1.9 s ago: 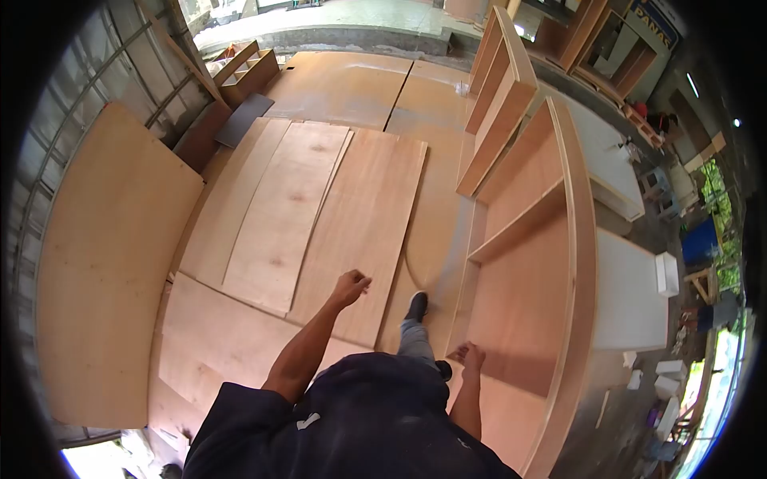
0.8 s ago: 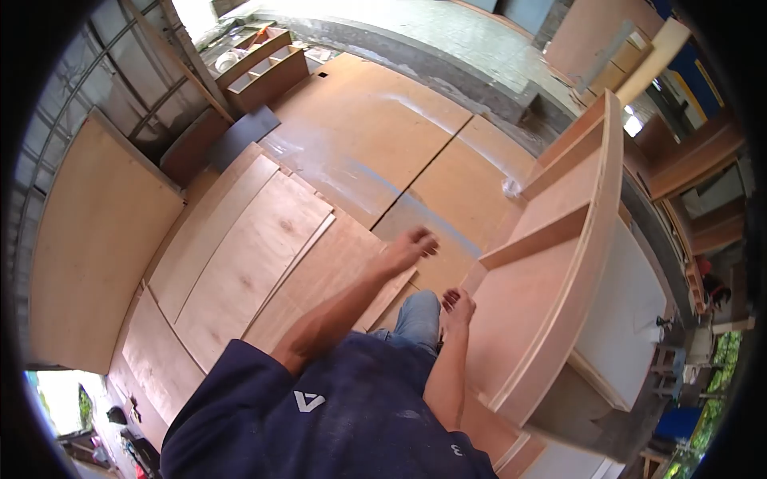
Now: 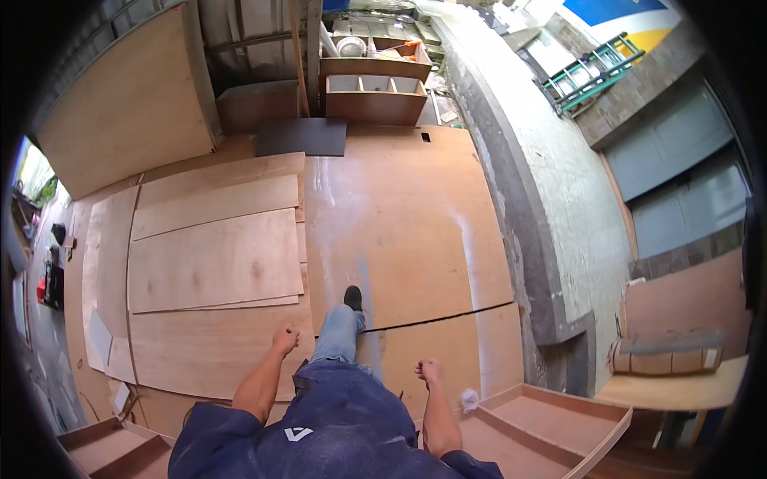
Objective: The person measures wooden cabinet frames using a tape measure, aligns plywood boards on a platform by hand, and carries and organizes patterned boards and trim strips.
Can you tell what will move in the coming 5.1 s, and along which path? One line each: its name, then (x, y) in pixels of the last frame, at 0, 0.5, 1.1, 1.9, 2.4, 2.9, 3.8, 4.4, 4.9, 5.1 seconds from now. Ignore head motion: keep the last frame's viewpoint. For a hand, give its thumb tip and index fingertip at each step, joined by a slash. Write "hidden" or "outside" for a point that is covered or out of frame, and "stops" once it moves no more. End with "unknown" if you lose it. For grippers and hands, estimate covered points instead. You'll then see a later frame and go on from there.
stack of plywood sheets: (216, 266) (216, 266) (216, 266) (216, 266) (216, 266) (216, 266) (262, 246) (257, 245) (242, 236) (243, 234)
left hand: (299, 332)/(298, 336) (316, 205)/(315, 209) (333, 127)/(334, 130) (320, 125)/(320, 129) (331, 131)/(332, 134) (321, 168)/(325, 168) (301, 250)/(307, 250) stops
right hand: (421, 361)/(419, 364) (421, 195)/(421, 199) (357, 108)/(359, 111) (303, 120)/(305, 117) (301, 113)/(302, 110) (306, 130)/(306, 130) (296, 163)/(298, 166) (296, 161)/(300, 156) (295, 156)/(299, 150) (295, 155)/(299, 149)

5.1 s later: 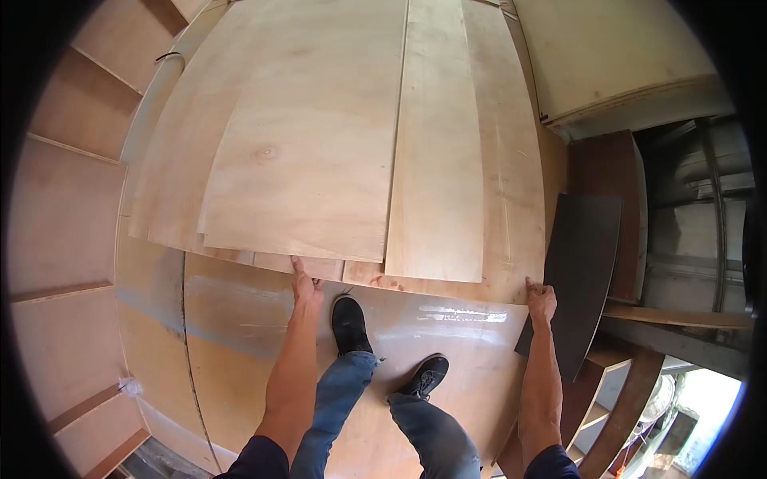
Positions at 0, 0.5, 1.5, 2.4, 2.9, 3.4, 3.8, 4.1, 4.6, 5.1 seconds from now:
stack of plywood sheets: (342, 126) (346, 151) (314, 321) (314, 389) (333, 257) (343, 212) stops
left hand: (290, 259)/(304, 258) (278, 284)/(291, 283) (281, 454)/(295, 442) (296, 474)/(306, 470) unknown
right hand: (528, 281)/(539, 291) (516, 310)/(527, 321) (491, 473)/(500, 474) outside unknown

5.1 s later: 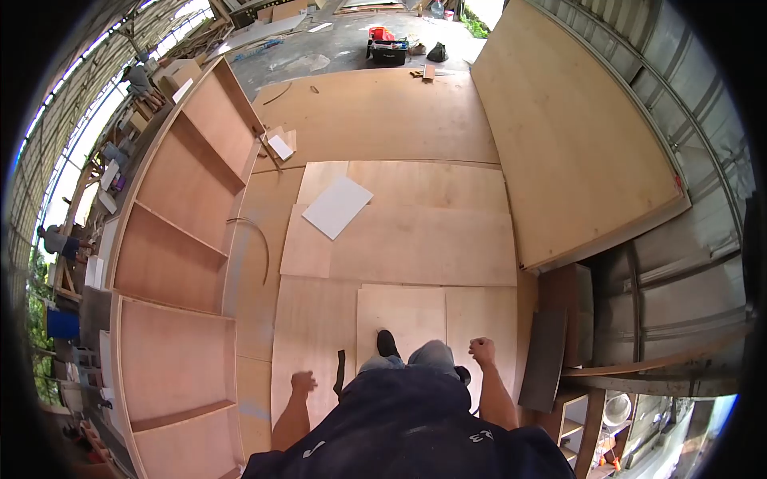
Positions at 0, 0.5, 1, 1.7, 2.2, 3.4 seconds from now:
hand saw: (418, 74) (418, 74) (418, 74) (418, 74) (418, 74) (435, 72)
left hand: (313, 374)/(314, 377) (358, 187)/(360, 193) (355, 177)/(353, 182) (383, 41)/(384, 44) (375, 50)/(375, 55) (417, 74)/(413, 77)
right hand: (472, 343)/(471, 345) (464, 253)/(464, 259) (453, 105)/(453, 108) (437, 86)/(436, 88) (425, 34)/(426, 36) (425, 73)/(429, 79)

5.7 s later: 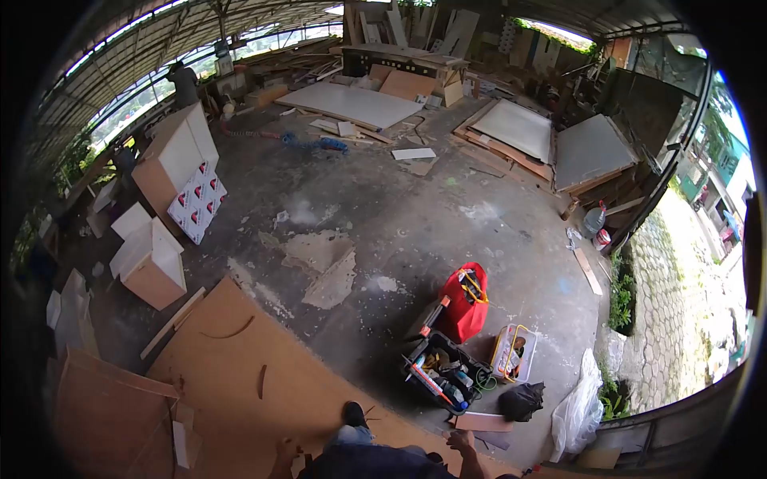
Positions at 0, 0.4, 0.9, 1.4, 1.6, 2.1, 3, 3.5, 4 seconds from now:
stack of white AN BOARD printed panels: (198, 201) (198, 201) (198, 201) (198, 201) (198, 201) (198, 201) (201, 208) (207, 212) (207, 222)
left hand: (296, 439)/(295, 438) (279, 335)/(281, 338) (276, 303)/(278, 307) (262, 268)/(264, 273) (226, 219)/(228, 222) (209, 214)/(211, 216) (237, 176)/(241, 177) (255, 174)/(259, 175) (279, 197)/(281, 198)
right hand: (451, 436)/(449, 439) (400, 381)/(404, 384) (374, 270)/(376, 275) (296, 185)/(296, 188) (277, 179)/(277, 182) (215, 175)/(217, 176) (188, 187)/(182, 186) (201, 189)/(199, 189) (203, 186)/(199, 188)

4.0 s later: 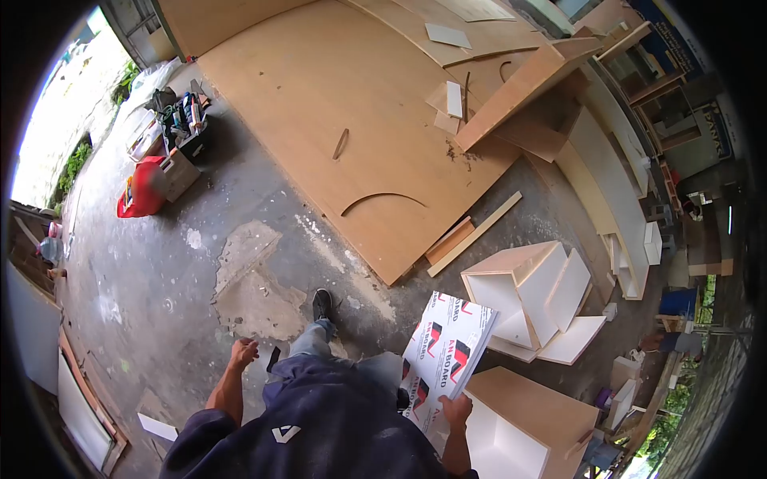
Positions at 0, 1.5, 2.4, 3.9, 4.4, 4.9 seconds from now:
stack of white AN BOARD printed panels: (441, 359) (322, 91) (356, 130) (319, 86) (314, 96) (318, 112)
left hand: (258, 343)/(258, 346) (207, 241)/(208, 249) (303, 187)/(302, 190) (289, 135)/(292, 139) (299, 150)/(298, 153) (303, 168)/(302, 169)
right hand: (444, 398)/(454, 395) (331, 87)/(344, 92) (378, 148)/(382, 155) (352, 101)/(358, 107) (349, 119)/(352, 123) (330, 145)/(331, 148)

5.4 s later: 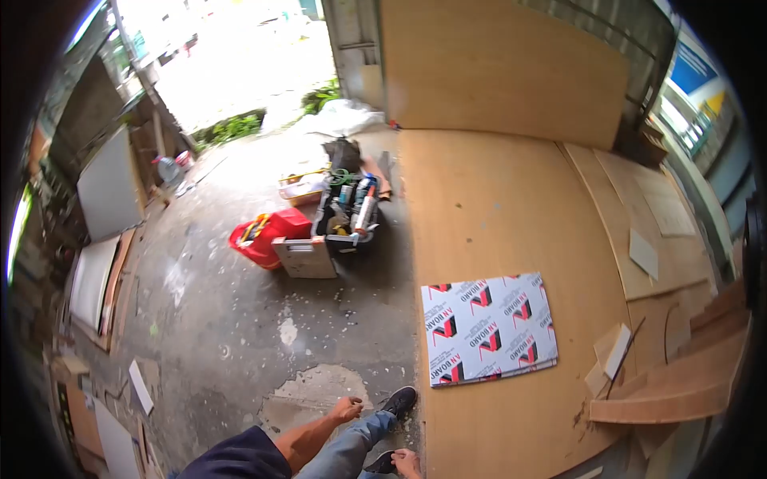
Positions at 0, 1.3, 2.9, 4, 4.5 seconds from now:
left hand: (362, 407)/(361, 405) (127, 475)/(131, 475) (64, 381)/(66, 381) (49, 358)/(50, 359) (54, 354)/(55, 355)
right hand: (392, 454)/(394, 452) (123, 434)/(127, 433) (79, 338)/(81, 339) (64, 333)/(65, 334) (46, 315)/(47, 316)

